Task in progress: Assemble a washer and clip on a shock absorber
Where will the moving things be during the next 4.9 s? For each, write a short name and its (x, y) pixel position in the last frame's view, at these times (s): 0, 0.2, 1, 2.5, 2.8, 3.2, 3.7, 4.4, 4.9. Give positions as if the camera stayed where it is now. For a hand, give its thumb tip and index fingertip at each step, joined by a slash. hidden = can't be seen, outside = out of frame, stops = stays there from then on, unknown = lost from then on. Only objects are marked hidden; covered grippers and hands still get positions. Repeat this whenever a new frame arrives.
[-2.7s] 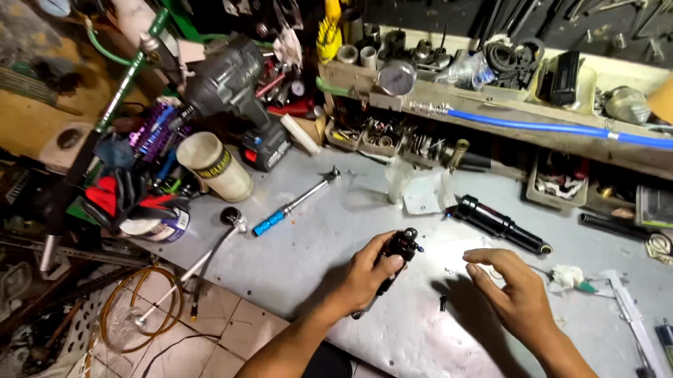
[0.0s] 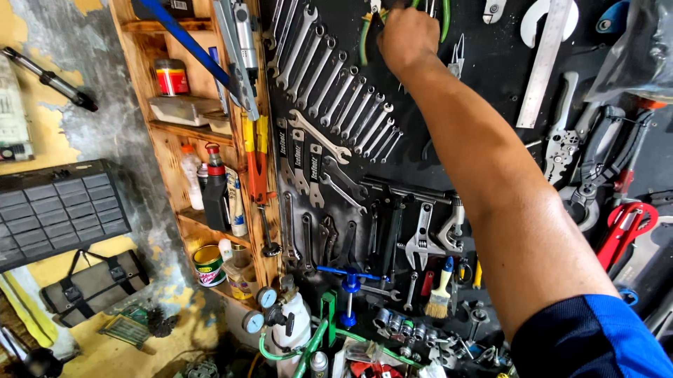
green and yellow needle-nose pliers: (375, 18) (368, 22) (473, 211) outside outside outside outside outside outside
right hand: (387, 31)/(397, 23) (390, 26)/(391, 26) (477, 232)/(503, 233) outside outside outside outside outside outside

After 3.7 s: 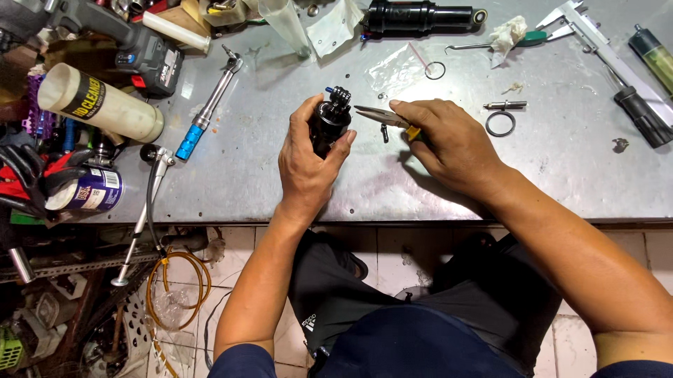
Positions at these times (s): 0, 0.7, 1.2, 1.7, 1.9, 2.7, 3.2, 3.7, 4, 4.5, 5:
black shock absorber with red label: (329, 126) (339, 125) (341, 122) (345, 125) (345, 126) (321, 171) (322, 193) (329, 189) (330, 184) (332, 181) (335, 171)
green and yellow needle-nose pliers: (405, 126) (403, 128) (405, 130) (407, 134) (406, 134) (445, 119) (399, 188) (395, 192) (398, 188) (402, 184) (410, 179)
left hand: (353, 132)/(318, 96) (361, 132)/(330, 94) (362, 131)/(333, 89) (363, 132)/(337, 93) (362, 131)/(336, 96) (332, 162)/(329, 144) (329, 192)/(337, 158) (346, 198)/(330, 157) (347, 195)/(328, 155) (353, 193)/(328, 152) (356, 182)/(330, 142)
right hand: (409, 135)/(391, 103) (407, 139)/(388, 104) (412, 142)/(389, 106) (416, 147)/(392, 114) (415, 148)/(393, 118) (435, 140)/(429, 87) (406, 202)/(383, 167) (404, 205)/(378, 172) (411, 200)/(379, 168) (408, 195)/(383, 163) (415, 195)/(389, 152)

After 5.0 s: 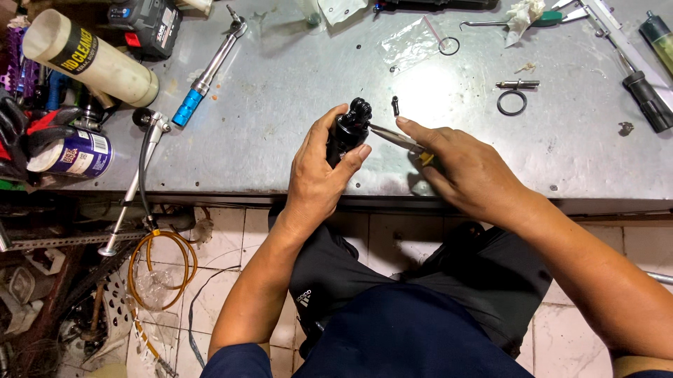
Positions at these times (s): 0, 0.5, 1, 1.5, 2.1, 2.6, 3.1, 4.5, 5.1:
green and yellow needle-nose pliers: (420, 151) (415, 150) (413, 148) (412, 142) (412, 141) (410, 142) (413, 139) stops
left hand: (367, 149)/(343, 107) (370, 150)/(344, 108) (371, 148)/(345, 106) (375, 139)/(350, 100) (373, 136)/(347, 97) (371, 146)/(348, 102) (374, 138)/(349, 97) (375, 142)/(349, 99) (374, 135)/(348, 96)
right hand: (423, 168)/(400, 121) (421, 167)/(399, 126) (422, 164)/(397, 128) (422, 158)/(401, 124) (421, 160)/(399, 119) (420, 158)/(393, 117) (421, 149)/(397, 116) stops

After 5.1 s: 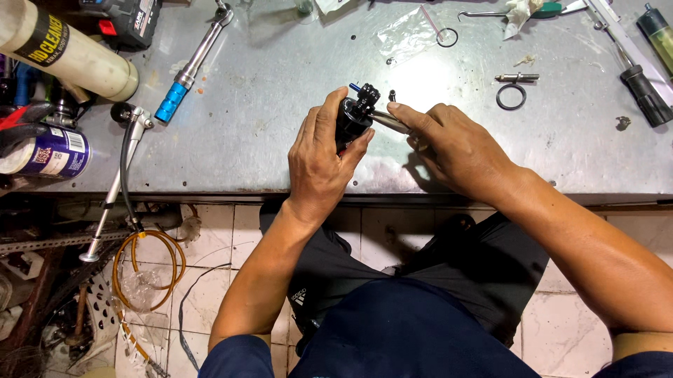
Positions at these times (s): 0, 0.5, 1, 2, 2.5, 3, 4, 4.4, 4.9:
black shock absorber with red label: (352, 122) (352, 119) (347, 116) (353, 127) (348, 125) (350, 125) (331, 113) (314, 149) (315, 152)
green and yellow needle-nose pliers: (410, 131) (409, 129) (417, 132) (412, 134) (410, 134) (409, 132) (426, 111) (578, 90) (587, 92)
left hand: (372, 129)/(345, 88) (372, 125)/(343, 86) (372, 128)/(340, 80) (375, 140)/(348, 93) (371, 135)/(342, 89) (371, 134)/(341, 89) (354, 123)/(327, 82) (313, 129)/(330, 121) (316, 139)/(330, 110)
right hand: (413, 142)/(393, 107) (413, 141)/(393, 106) (411, 143)/(394, 102) (417, 143)/(393, 108) (411, 147)/(390, 105) (418, 143)/(393, 106) (425, 133)/(411, 83) (551, 97)/(584, 53) (479, 114)/(480, 94)

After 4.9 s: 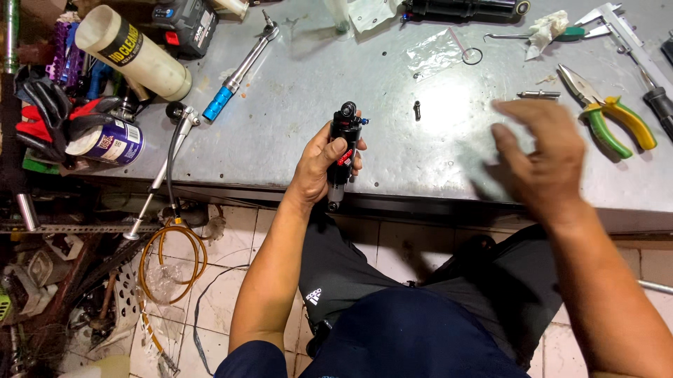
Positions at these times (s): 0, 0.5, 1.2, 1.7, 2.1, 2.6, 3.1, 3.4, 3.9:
black shock absorber with red label: (342, 153) (348, 157) (350, 157) (354, 164) (352, 164) (352, 165) (353, 161) (346, 160) (345, 160)
left hand: (343, 140)/(358, 117) (357, 152)/(358, 120) (357, 154)/(361, 121) (364, 161)/(383, 142) (366, 166)/(384, 143) (369, 167)/(383, 139) (366, 168)/(379, 128) (351, 167)/(368, 125) (354, 169)/(367, 126)
right hand: (497, 126)/(498, 107) (377, 151)/(370, 134) (386, 147)/(381, 141) (387, 149)/(388, 123) (389, 152)/(390, 129) (387, 153)/(390, 131) (411, 137)/(406, 130) (392, 156)/(384, 148) (389, 161)/(379, 154)

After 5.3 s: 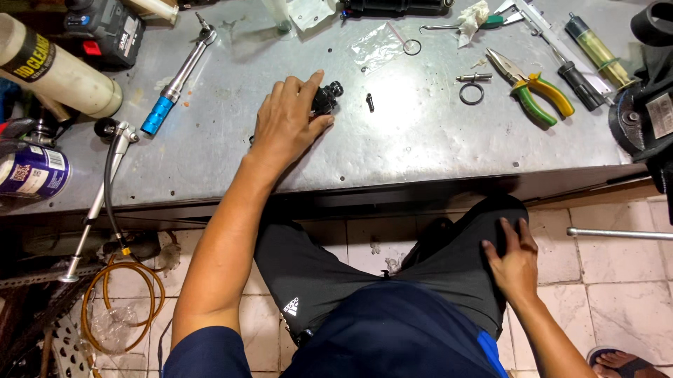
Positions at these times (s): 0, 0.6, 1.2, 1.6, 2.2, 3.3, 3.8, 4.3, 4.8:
black shock absorber with red label: (313, 107) (308, 129) (308, 106) stops
small clear zip bag: (379, 46) (379, 46) (379, 46) (379, 46) (379, 46) (384, 37) outside outside (386, 4)
left hand: (331, 121)/(319, 75) (320, 141)/(300, 102) (293, 199)/(280, 174) (335, 270)/(331, 251) (390, 262)/(394, 254) (374, 34)/(361, 22) outside outside (391, 0)/outside
right hand: (480, 241)/(499, 223) (483, 245)/(511, 226) (444, 254)/(448, 240) (374, 281)/(374, 281) (392, 254)/(391, 258) (437, 21)/(443, 17) outside outside (394, 9)/(399, 9)

